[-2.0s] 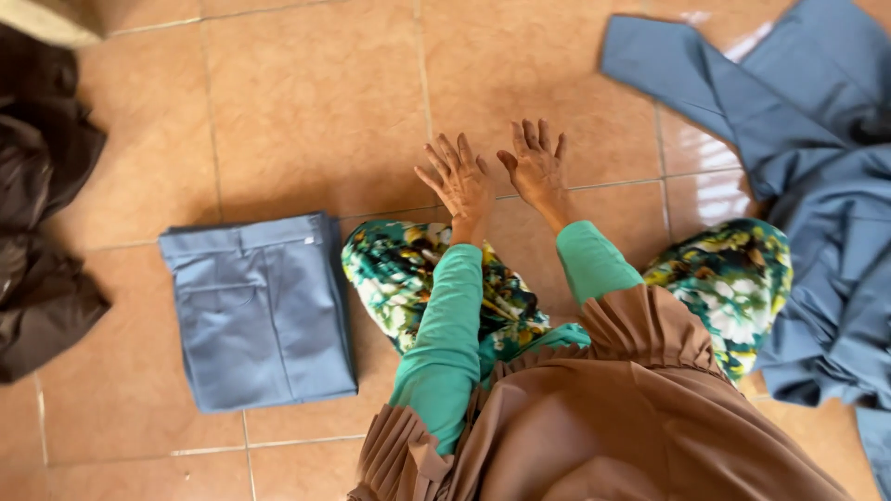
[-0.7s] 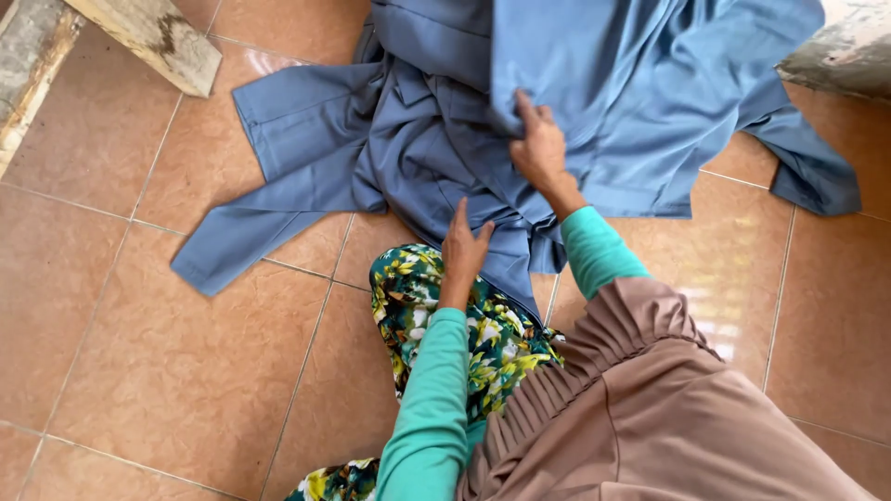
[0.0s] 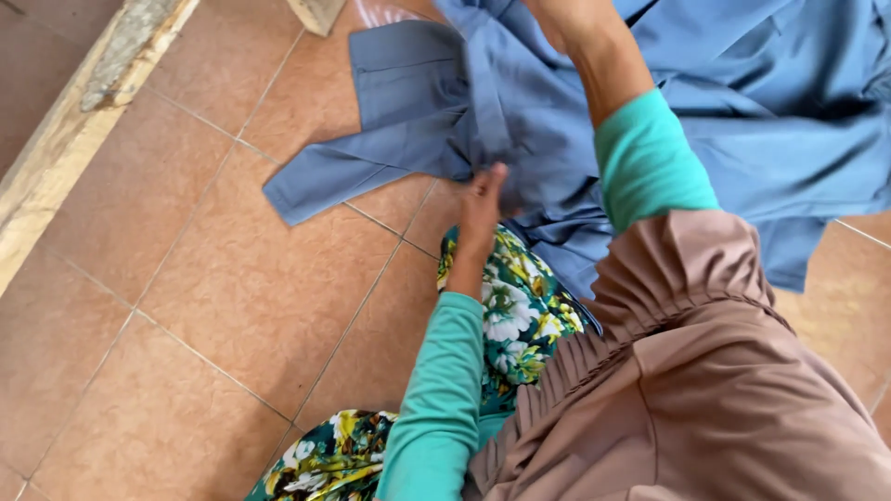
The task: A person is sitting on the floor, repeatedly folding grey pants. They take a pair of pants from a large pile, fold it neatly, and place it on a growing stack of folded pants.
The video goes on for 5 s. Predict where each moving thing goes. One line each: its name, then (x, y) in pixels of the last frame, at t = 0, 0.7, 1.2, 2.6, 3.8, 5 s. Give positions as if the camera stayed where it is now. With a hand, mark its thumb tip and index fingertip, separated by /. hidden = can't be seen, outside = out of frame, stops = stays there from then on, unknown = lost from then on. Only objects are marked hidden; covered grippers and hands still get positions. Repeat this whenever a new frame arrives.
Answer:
grey-blue pants: (571, 104) (581, 111) (530, 159) (517, 221) (376, 275) (273, 358)
left hand: (511, 172)/(518, 175) (476, 176)/(434, 163) (360, 229)/(367, 230) (351, 242)/(386, 239) (271, 362)/(294, 367) (228, 457)/(273, 437)
right hand: outside (547, 58)/(540, 34) unknown

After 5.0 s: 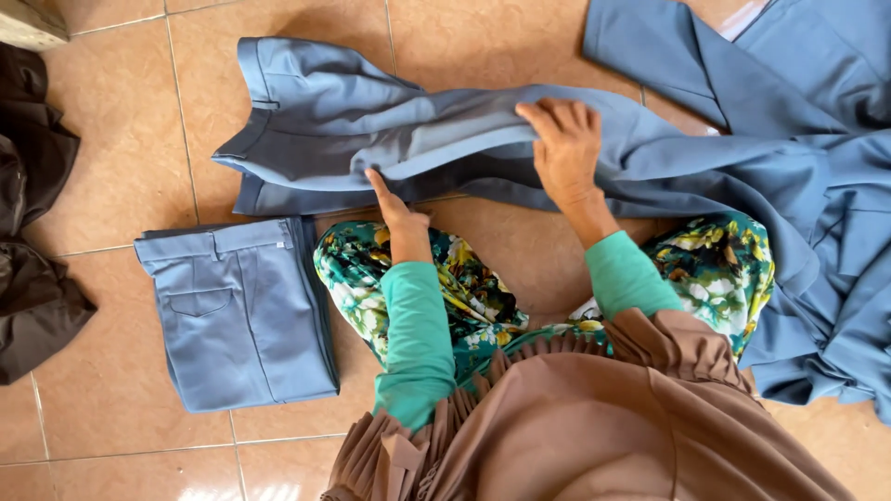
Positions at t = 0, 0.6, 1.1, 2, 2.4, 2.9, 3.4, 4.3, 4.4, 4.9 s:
grey-blue pants: (487, 136) (507, 154) (507, 152) (495, 159) (477, 138) (477, 82) (438, 148) (457, 149) stops
left hand: (369, 170)/(383, 192) (380, 172)/(385, 200) (426, 180)/(426, 199) (444, 171)/(450, 192) (440, 141)/(459, 154) (365, 102)/(391, 93) (379, 181)/(376, 198) (471, 92)/(445, 96) (474, 96)/(449, 94) (464, 88)/(463, 77)
right hand: (548, 143)/(521, 115) (552, 172)/(549, 171) (589, 186)/(577, 189) (527, 205)/(526, 208) (602, 193)/(604, 196) (745, 126)/(722, 90) (635, 214)/(621, 197) (636, 169)/(677, 144) (636, 170)/(674, 154) (664, 168)/(668, 174)

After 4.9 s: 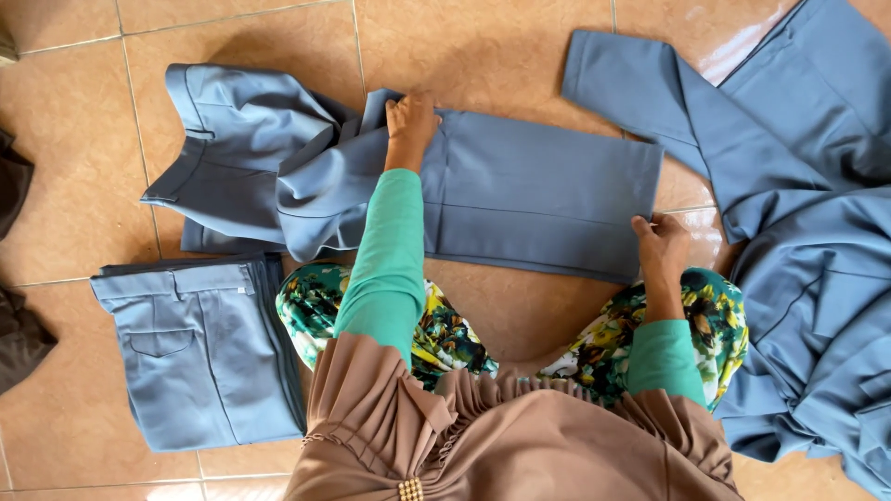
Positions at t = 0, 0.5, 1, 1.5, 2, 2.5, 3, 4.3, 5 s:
grey-blue pants: (429, 188) (400, 181) (401, 178) (406, 182) (460, 195) (514, 204) (509, 203) (516, 193) (526, 198)
left hand: (438, 119)/(437, 106) (452, 159)/(457, 143) (433, 250)/(435, 231) (436, 249)/(432, 245) (504, 245)/(500, 220) (540, 129)/(541, 120) (577, 147)/(573, 135) (593, 243)/(601, 212) (596, 248)/(594, 203)
right hand: (637, 218)/(642, 222) (614, 228)/(653, 222) (613, 221)/(635, 219) (613, 224)/(637, 219) (730, 206)/(755, 210) (781, 216)/(807, 211) (784, 219)/(806, 216) (814, 203)/(820, 203) (874, 187)/(875, 192)

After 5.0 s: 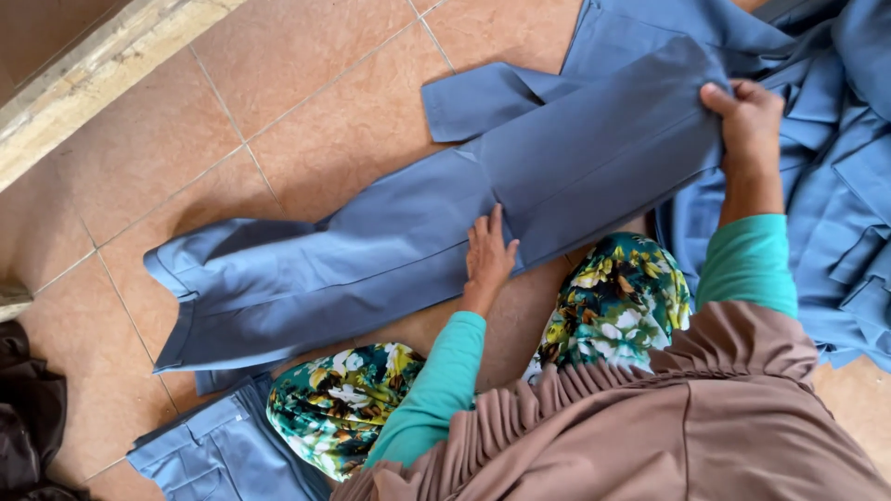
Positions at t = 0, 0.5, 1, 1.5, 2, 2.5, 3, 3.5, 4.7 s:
grey-blue pants: (432, 230) (409, 254) (408, 253) (404, 249) (408, 241) (401, 243) (390, 238) (384, 241) (376, 237)
left hand: (520, 244)/(497, 207) (522, 200)/(529, 191) (391, 226)/(406, 236) (332, 204)/(326, 202) (321, 211)/(310, 195) (441, 223)/(408, 205) (400, 225)/(388, 197) (454, 215)/(444, 190) (244, 325)/(219, 333)
right hand: (704, 90)/(710, 93) (506, 167)/(511, 153) (455, 232)/(456, 221) (510, 143)/(511, 133) (520, 146)/(528, 128) (585, 147)/(593, 133) (560, 151)/(571, 145) (481, 182)/(479, 154) (365, 311)/(333, 298)

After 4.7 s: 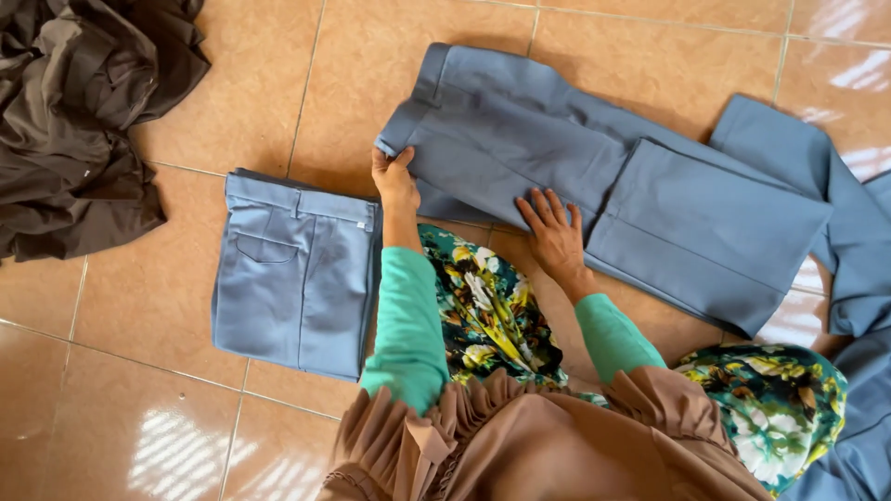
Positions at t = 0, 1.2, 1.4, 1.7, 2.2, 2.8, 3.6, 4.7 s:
grey-blue pants: (599, 181) (589, 185) (584, 184) (584, 185) (734, 253) (631, 223) (624, 214) (628, 198)
left hand: (411, 154)/(382, 144) (614, 232)/(604, 196) (589, 222)/(594, 190) (574, 228)/(583, 204) (708, 300)/(714, 272) (568, 223)/(558, 204) (587, 223)/(585, 195) unknown
right hand: (527, 231)/(519, 198) (779, 271)/(799, 254) (762, 268)/(788, 256) (766, 260)/(777, 260) outside (687, 263)/(705, 246) (698, 268)/(718, 255) (701, 272)/(700, 271)

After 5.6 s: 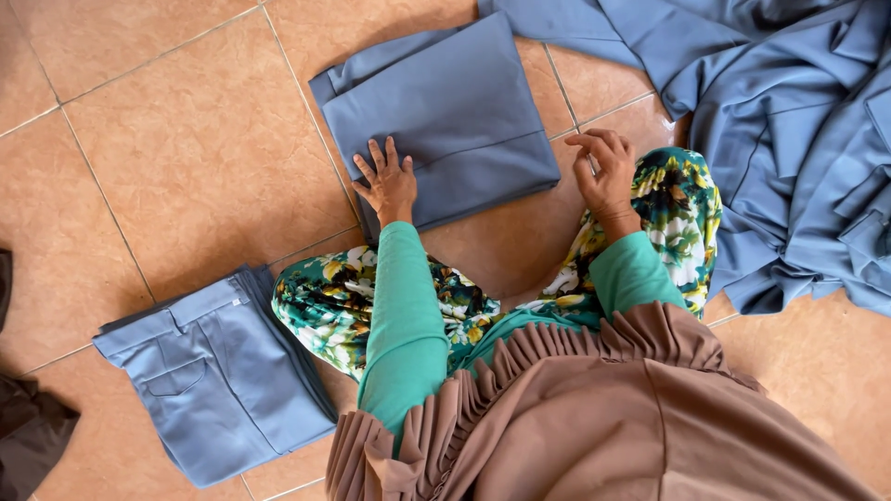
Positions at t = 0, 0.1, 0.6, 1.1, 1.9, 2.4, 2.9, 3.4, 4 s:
grey-blue pants: (437, 125) (437, 121) (435, 120) (440, 120) (431, 123) (436, 128) (450, 131) (382, 207) (437, 131)
right hand: (579, 159)/(562, 145) (557, 176)/(547, 157) (538, 157)/(530, 154) (581, 168)/(574, 172) (523, 127)/(539, 99) (504, 86)/(514, 52) (494, 231)/(489, 163) (482, 228)/(456, 200) (497, 178)/(516, 155)

